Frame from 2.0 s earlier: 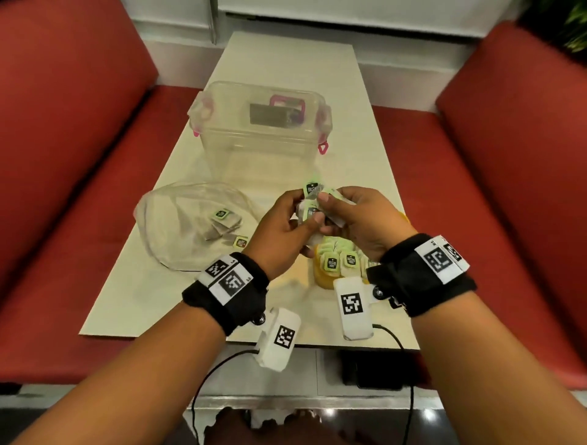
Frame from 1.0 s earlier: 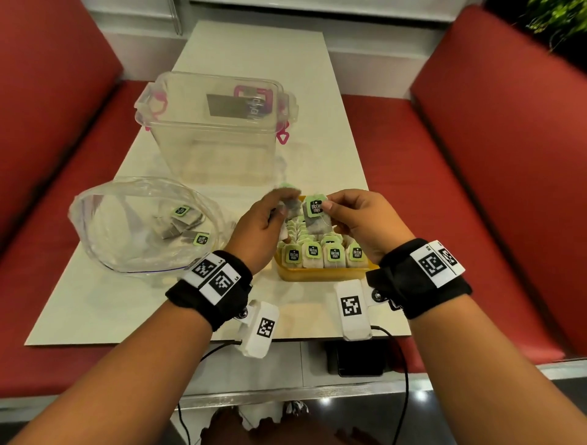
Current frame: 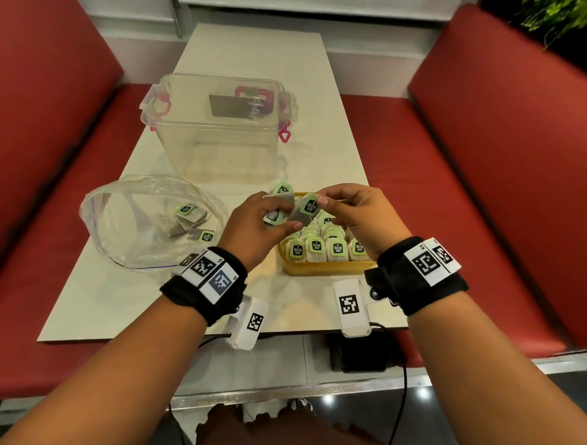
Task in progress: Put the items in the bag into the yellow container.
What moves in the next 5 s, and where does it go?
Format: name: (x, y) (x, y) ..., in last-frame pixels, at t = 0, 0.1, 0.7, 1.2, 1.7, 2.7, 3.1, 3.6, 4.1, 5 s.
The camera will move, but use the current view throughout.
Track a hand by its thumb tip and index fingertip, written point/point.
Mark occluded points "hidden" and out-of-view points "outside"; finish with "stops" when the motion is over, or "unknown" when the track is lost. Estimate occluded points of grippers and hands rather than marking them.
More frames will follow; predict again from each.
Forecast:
green-tagged tea bag: (306, 208) (307, 208) (301, 243) (298, 250) stops
green-tagged tea bag: hidden hidden hidden hidden (282, 216) (293, 216) (312, 216) (317, 224) (333, 230) (361, 250)
green-tagged tea bag: (283, 193) (283, 194) (262, 203) (260, 204) hidden hidden hidden (298, 200) (314, 207) (288, 221)
green-tagged tea bag: (272, 217) (273, 217) (254, 224) (250, 225) (270, 226) (274, 225) (276, 224) (281, 221) (295, 228) (279, 242)
left hand: (301, 223)/(295, 207) (299, 222)/(295, 209) (277, 217)/(279, 219) (266, 219)/(276, 219) (286, 224)/(278, 188) (284, 202)/(286, 216) (297, 218)/(299, 217) (306, 215)/(306, 213) (322, 223)/(323, 221) (295, 237)/(297, 229)
right hand: (318, 199)/(316, 199) (318, 199)/(316, 198) (307, 228)/(303, 231) (301, 227)/(300, 229) (293, 213)/(297, 210) (297, 222)/(301, 214) (313, 206)/(314, 208) (310, 209)/(318, 213) (324, 220)/(333, 222) (362, 248)/(360, 239)

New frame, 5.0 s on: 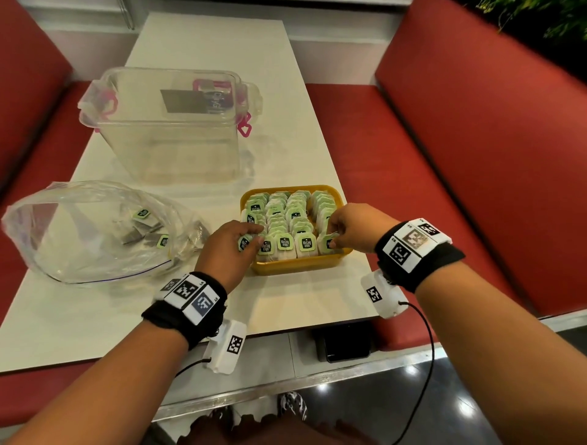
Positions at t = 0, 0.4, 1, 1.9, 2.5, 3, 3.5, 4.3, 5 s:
green-tagged tea bag: (251, 219) (250, 221) (249, 219) (278, 225) (278, 228) (287, 245) stops
green-tagged tea bag: (244, 242) (244, 243) (244, 242) (259, 243) (250, 236) (242, 235) (246, 238) (313, 232) (308, 242)
left hand: (260, 235)/(262, 227) (259, 236)/(260, 227) (258, 234)/(261, 226) (280, 235)/(267, 216) (268, 227)/(268, 228) (259, 226)/(258, 223) (276, 243)/(246, 206) (254, 236)/(246, 228) (245, 231)/(236, 217)
right hand: (330, 241)/(328, 232) (336, 244)/(332, 243) (332, 247)/(337, 238) (280, 223)/(282, 215) (278, 220)/(283, 219) (287, 244)/(293, 239) (262, 218)/(268, 217) (309, 225)/(308, 222) (303, 237)/(304, 219)

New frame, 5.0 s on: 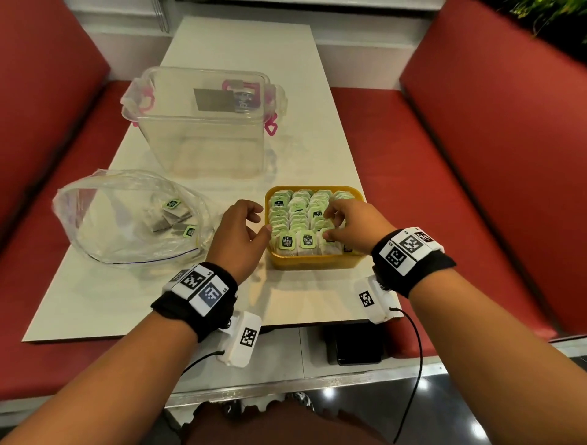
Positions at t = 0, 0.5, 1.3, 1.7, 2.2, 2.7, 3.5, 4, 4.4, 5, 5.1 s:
clear plastic zip bag: (136, 217) (136, 217) (161, 225) (159, 233) (159, 233) (149, 217) (144, 223) stops
green-tagged tea bag: hidden hidden hidden hidden hidden (126, 201) (311, 161) (326, 194) (329, 196) (356, 242) (355, 242)
green-tagged tea bag: hidden hidden hidden hidden hidden hidden (293, 171) (299, 190) (300, 195) (291, 213) (292, 212)
green-tagged tea bag: hidden hidden hidden hidden hidden hidden hidden (292, 191) (294, 201) (284, 219) (285, 218)
left hand: (269, 225)/(262, 210) (135, 180)/(133, 182) (126, 238)/(131, 204) (121, 247)/(127, 212) (113, 241)/(119, 208) (110, 217)/(113, 193) (293, 157)/(305, 170) (309, 190)/(307, 187) (314, 200)/(310, 192) (300, 214)/(297, 212) (300, 214)/(298, 211)
right hand: (324, 234)/(325, 218) (177, 225)/(172, 221) (154, 234)/(169, 219) (153, 235)/(164, 227) (159, 226)/(168, 233) (158, 203)/(155, 207) (309, 182)/(304, 177) (330, 193)/(336, 198) (333, 193)/(336, 195) (355, 240)/(363, 237) (355, 240)/(362, 237)

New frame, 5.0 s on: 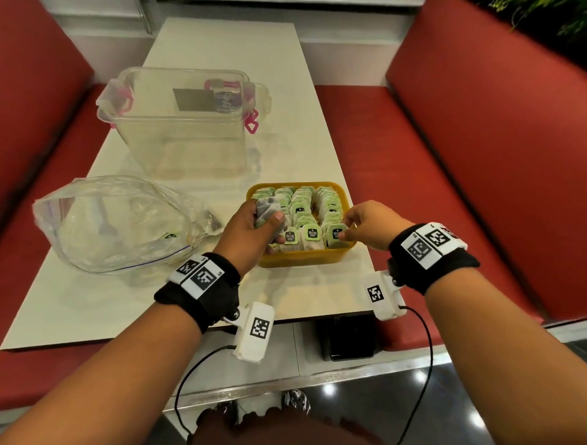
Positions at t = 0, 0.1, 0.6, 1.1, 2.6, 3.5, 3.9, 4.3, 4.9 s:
green-tagged tea bag: (270, 209) (271, 208) (275, 211) (281, 208) (287, 210) (327, 219) (331, 235) stops
green-tagged tea bag: (263, 216) (264, 214) (280, 223) (285, 226) (254, 211) (254, 211) (269, 218) (279, 219) (291, 214)
left hand: (278, 211)/(276, 208) (279, 210)/(277, 208) (279, 210)/(279, 207) (282, 216)/(287, 205) (278, 200)/(275, 198) (275, 199)/(275, 203) (264, 197)/(275, 203) (267, 210)/(278, 197) (298, 218)/(288, 211)
right hand: (336, 234)/(344, 231) (336, 235)/(343, 231) (337, 234)/(343, 232) (297, 202)/(303, 203) (285, 197)/(291, 202) (330, 219)/(335, 216) (337, 238)/(337, 231) (339, 236)/(333, 203) (294, 214)/(296, 216)

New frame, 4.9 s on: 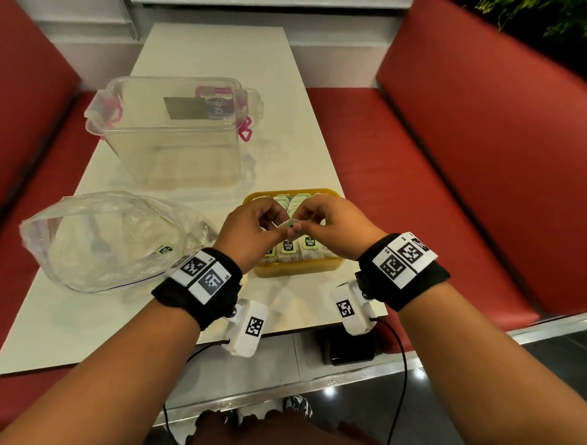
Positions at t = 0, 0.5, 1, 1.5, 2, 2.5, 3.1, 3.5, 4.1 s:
clear plastic zip bag: (114, 241) (114, 241) (114, 241) (114, 241) (114, 241) (114, 241) (114, 241) (110, 229) (115, 221)
green-tagged tea bag: (289, 226) (301, 211) (316, 218) (331, 244) (329, 244) (326, 244) (322, 245) stops
left hand: (297, 228)/(286, 222) (298, 222)/(292, 207) (288, 225)/(279, 213) (259, 242)/(243, 217) (260, 251)/(245, 221) (248, 222)/(243, 203) (86, 253)/(75, 240) (95, 247)/(56, 203) (112, 265)/(98, 204)
right hand: (292, 225)/(294, 227) (308, 205)/(309, 205) (321, 208)/(322, 213) (335, 241)/(335, 234) (337, 244)/(335, 238) (303, 229)/(309, 226) (140, 252)/(142, 256) (125, 259)/(145, 271) (155, 244)/(163, 224)

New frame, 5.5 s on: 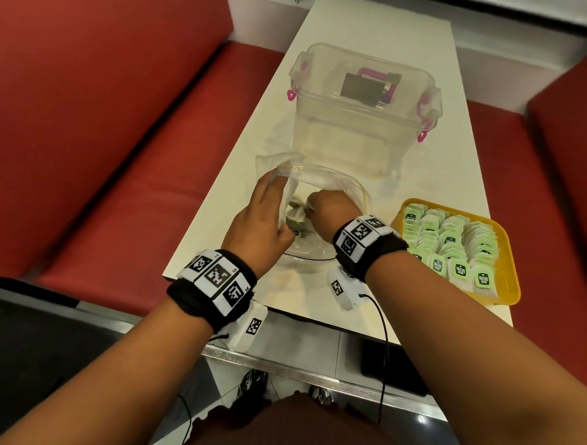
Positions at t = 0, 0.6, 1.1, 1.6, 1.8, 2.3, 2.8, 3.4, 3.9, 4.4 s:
small bunch of tea bags: (297, 216) (326, 202) (423, 200) (445, 260) (444, 261) (440, 236) (421, 216) (419, 231) stops
green-tagged tea bag: hidden hidden hidden hidden hidden (461, 239) (449, 237) (458, 224) (453, 240) (465, 239)
left hand: (284, 231)/(290, 173) (299, 214)/(293, 179) (401, 188)/(413, 225) (459, 227)/(472, 240) (459, 229)/(462, 237) (449, 231)/(454, 217) (420, 215)/(442, 201) (449, 237)/(439, 233) (437, 247)/(432, 234) (438, 250)/(432, 241)
right hand: (311, 209)/(315, 213) (333, 205)/(345, 224) (436, 208)/(427, 219) (453, 262)/(444, 249) (459, 270)/(446, 244) (462, 240)/(475, 222) (457, 242)/(470, 221) (463, 238)/(475, 222) (472, 232)/(470, 236) (476, 236)/(476, 234)

